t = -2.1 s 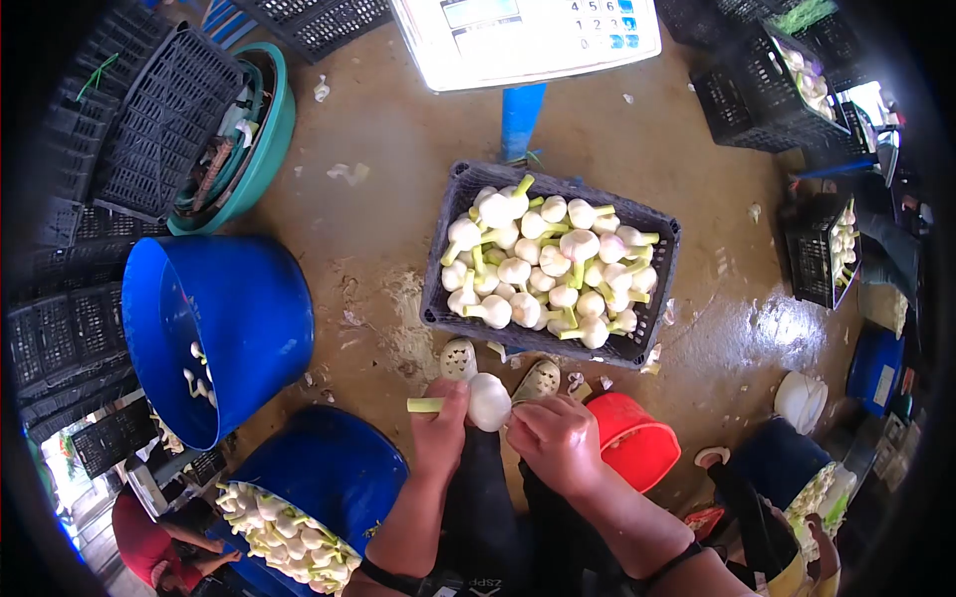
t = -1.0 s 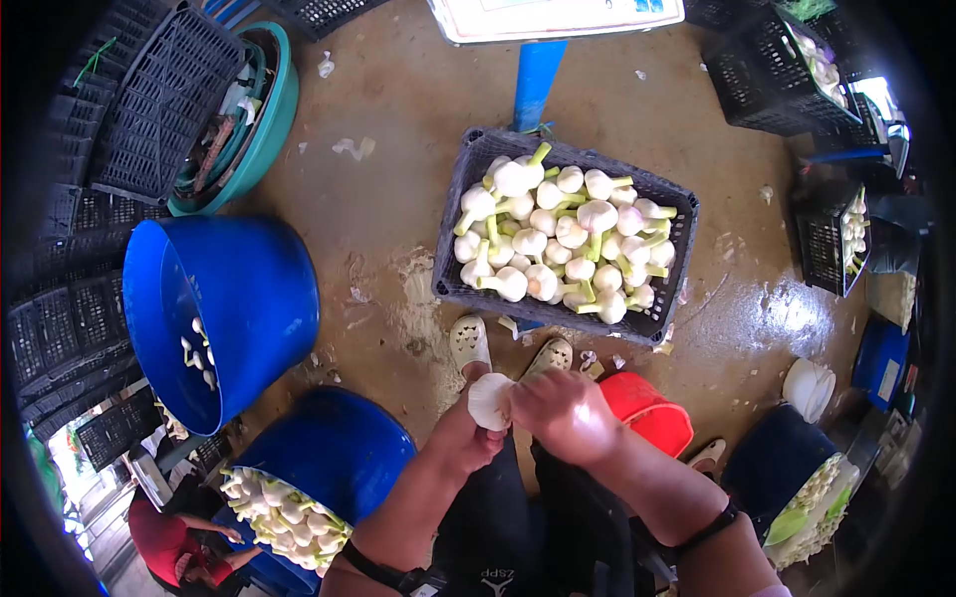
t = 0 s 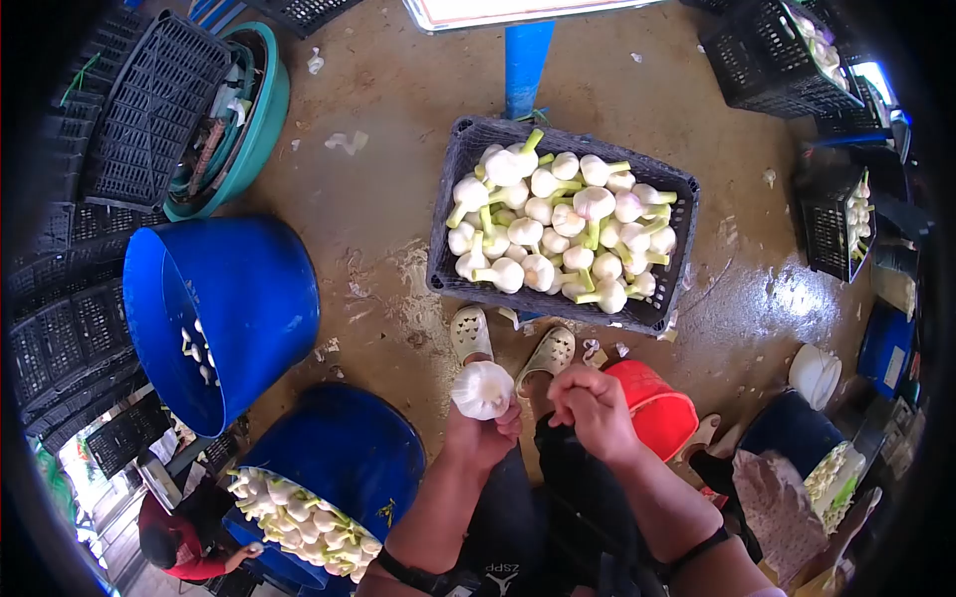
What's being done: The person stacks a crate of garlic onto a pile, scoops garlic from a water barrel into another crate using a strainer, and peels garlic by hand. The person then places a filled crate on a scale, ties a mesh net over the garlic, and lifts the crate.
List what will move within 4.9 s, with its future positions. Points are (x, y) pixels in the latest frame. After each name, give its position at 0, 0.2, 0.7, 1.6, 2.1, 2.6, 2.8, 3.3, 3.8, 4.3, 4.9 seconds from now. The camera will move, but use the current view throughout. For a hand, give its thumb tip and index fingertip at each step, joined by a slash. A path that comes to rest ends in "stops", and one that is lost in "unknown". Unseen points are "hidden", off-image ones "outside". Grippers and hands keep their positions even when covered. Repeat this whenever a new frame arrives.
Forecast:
white garlic bulb with green stem: (482, 390) (478, 391) (478, 406) (468, 399) (434, 440) (279, 529) hidden hidden hidden hidden hidden
purple mesh net with drawstring: hidden hidden hidden hidden hidden hidden hidden hidden (559, 250) (559, 250) (585, 244)
left hand: (480, 373)/(497, 377) (470, 369)/(490, 364) (464, 379)/(476, 381) (456, 377)/(478, 374) (403, 431)/(419, 430) (267, 537)/(277, 535) (276, 530)/(289, 537) (412, 282)/(433, 279) (418, 274)/(423, 279) (462, 244)/(444, 239) (666, 237)/(680, 212)
right hand: (559, 389)/(547, 389) (522, 408)/(514, 401) (514, 413)/(516, 412) (517, 421)/(521, 413) (582, 388)/(560, 387) (630, 402)/(621, 397) (635, 393)/(632, 393) (682, 284)/(671, 282) (666, 286)/(655, 279) (670, 310)/(654, 310) (687, 305)/(677, 315)

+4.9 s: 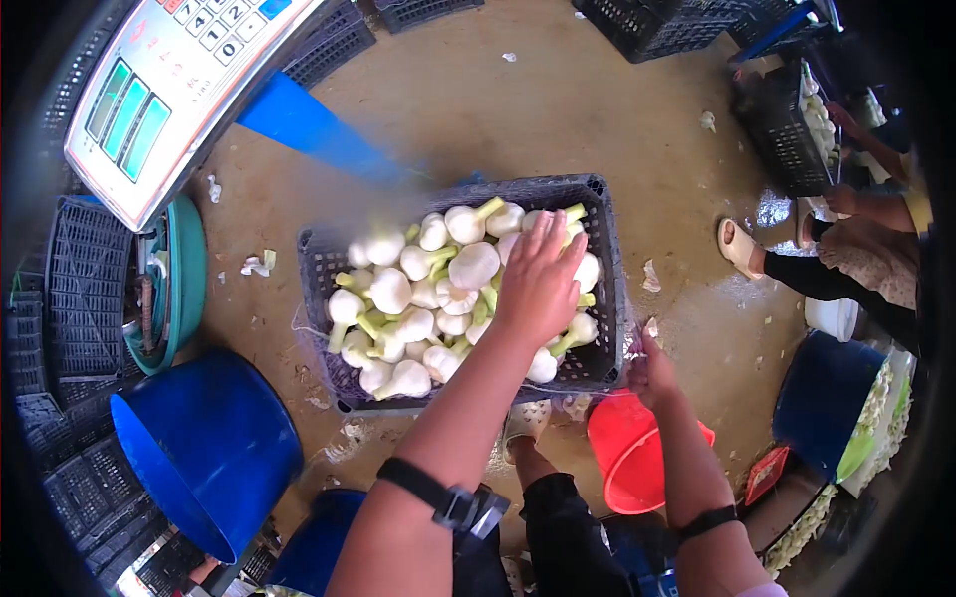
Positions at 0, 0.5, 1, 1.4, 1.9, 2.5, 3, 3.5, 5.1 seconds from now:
purple mesh net with drawstring: (475, 321) (474, 297) (460, 303) (453, 305) (453, 303) (448, 294) (431, 294) (280, 293) hidden
left hand: (569, 276)/(575, 237) (482, 375)/(492, 353) (413, 250)/(404, 227) (325, 302)/(315, 288) (384, 351)/(375, 340) (309, 238)/(319, 244) (293, 219)/(296, 221) (261, 430)/(259, 425) unknown
right hand: (645, 330)/(635, 348) (608, 270)/(601, 268) (587, 210)/(587, 220) (627, 157)/(622, 180) (594, 180)/(584, 187) (628, 125)/(623, 139) (590, 311)/(587, 303) (648, 344)/(641, 346) unknown

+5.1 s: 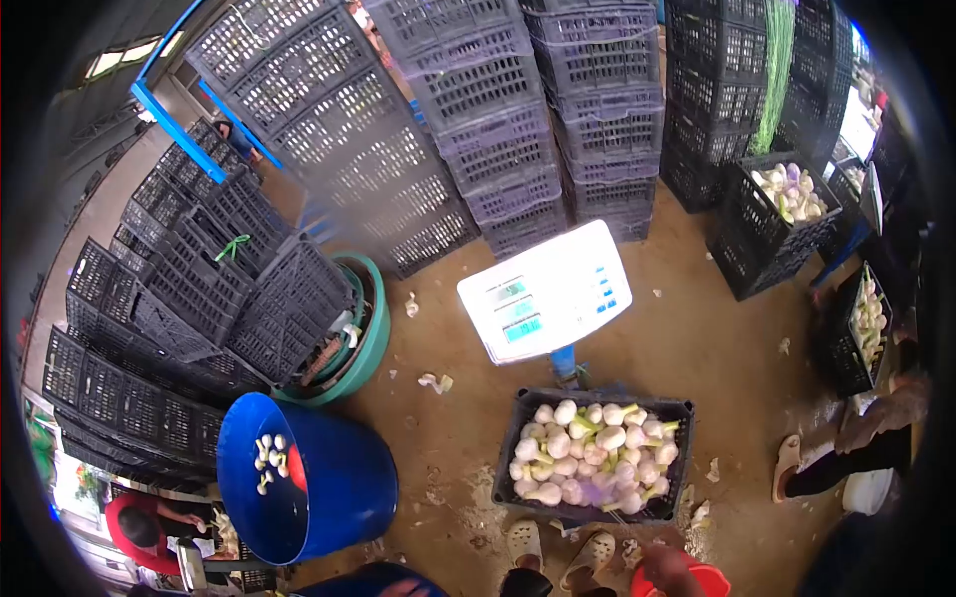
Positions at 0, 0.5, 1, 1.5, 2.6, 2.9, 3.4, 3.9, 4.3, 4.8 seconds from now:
purple mesh net with drawstring: hidden (592, 470) (595, 473) (608, 460) (602, 462) (605, 456) (603, 459) (627, 452) (604, 457) (600, 459)

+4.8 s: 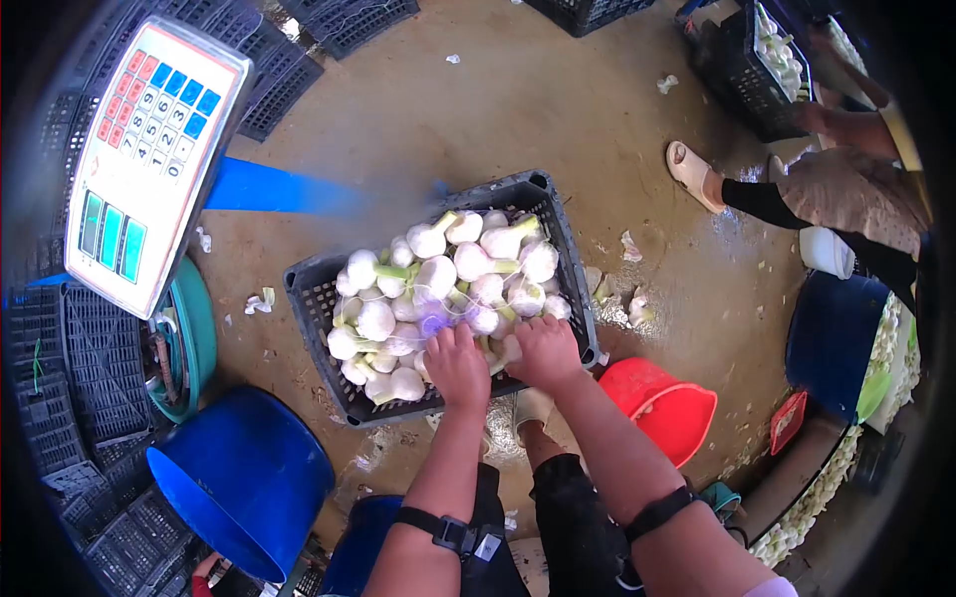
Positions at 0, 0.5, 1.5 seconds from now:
left hand: (472, 341)/(466, 327) (470, 356)/(464, 351) (324, 327)/(324, 341)
right hand: (516, 362)/(522, 331) (517, 364)/(516, 341) (566, 249)/(572, 272)

